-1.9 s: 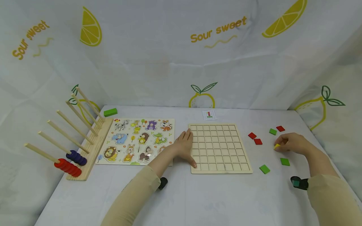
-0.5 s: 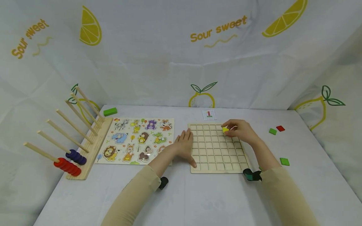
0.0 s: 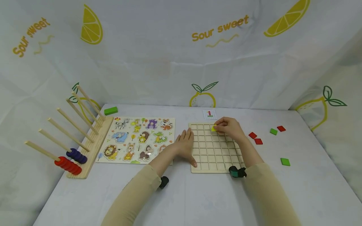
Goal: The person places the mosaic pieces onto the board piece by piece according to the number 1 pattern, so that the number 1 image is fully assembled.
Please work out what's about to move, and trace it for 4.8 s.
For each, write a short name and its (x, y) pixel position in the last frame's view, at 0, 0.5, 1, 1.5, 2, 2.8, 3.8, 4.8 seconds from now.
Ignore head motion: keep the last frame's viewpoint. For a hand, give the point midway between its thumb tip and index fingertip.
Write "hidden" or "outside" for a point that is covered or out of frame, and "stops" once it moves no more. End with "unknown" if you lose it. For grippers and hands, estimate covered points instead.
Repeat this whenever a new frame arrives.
right hand: (219, 127) (213, 129) (213, 131) (214, 131) (213, 131) (216, 127) (266, 113) (291, 127)

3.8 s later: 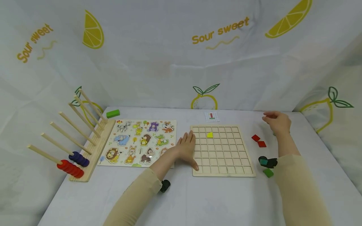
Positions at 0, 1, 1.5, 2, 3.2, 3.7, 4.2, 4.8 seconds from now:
red square tile: (285, 131) (285, 131) (285, 131) (287, 133) (273, 118) (251, 117) (232, 119) (219, 129)
right hand: (269, 115) (295, 129) (293, 131) (295, 134) (279, 117) (255, 115) (237, 118) (223, 128)

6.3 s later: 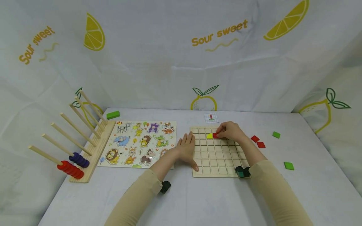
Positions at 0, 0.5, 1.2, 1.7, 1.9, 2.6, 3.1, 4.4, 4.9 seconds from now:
right hand: (222, 135) (222, 135) (224, 131) (233, 127) (238, 125) (251, 123) (257, 125) (260, 138) (260, 138)

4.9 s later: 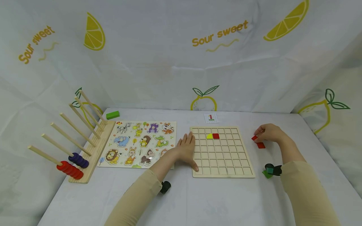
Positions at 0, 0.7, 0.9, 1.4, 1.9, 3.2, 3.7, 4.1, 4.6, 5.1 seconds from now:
red square tile: (255, 139) (254, 137) (252, 136) (240, 132) (232, 133) (218, 141) stops
right hand: (260, 139) (259, 137) (256, 136) (245, 132) (237, 133) (223, 140) stops

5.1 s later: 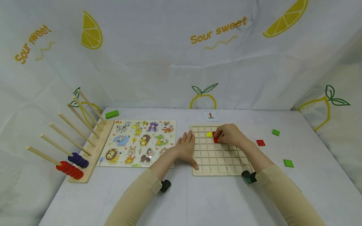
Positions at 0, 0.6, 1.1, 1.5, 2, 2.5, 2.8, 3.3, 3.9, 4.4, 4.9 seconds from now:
red square tile: (261, 143) (261, 143) (261, 143) (261, 142) (261, 142) (261, 141) (257, 139) (240, 139) (223, 143) (219, 146) (218, 145)
right hand: (221, 139) (245, 132) (264, 140) (265, 144) (266, 144) (267, 143) (262, 139) (245, 140) (228, 143) (224, 145) (223, 145)

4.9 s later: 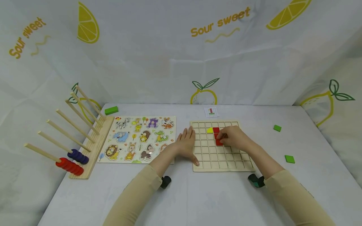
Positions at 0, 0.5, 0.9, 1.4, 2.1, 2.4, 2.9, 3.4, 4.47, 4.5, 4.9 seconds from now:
green square tile: (277, 128) (277, 128) (277, 128) (277, 128) (277, 128) (277, 127) (277, 129) (277, 129) (262, 122) (260, 122) (250, 123)
right hand: (224, 141) (224, 142) (227, 137) (248, 126) (283, 122) (285, 126) (284, 129) (285, 130) (266, 121) (265, 121) (256, 122)

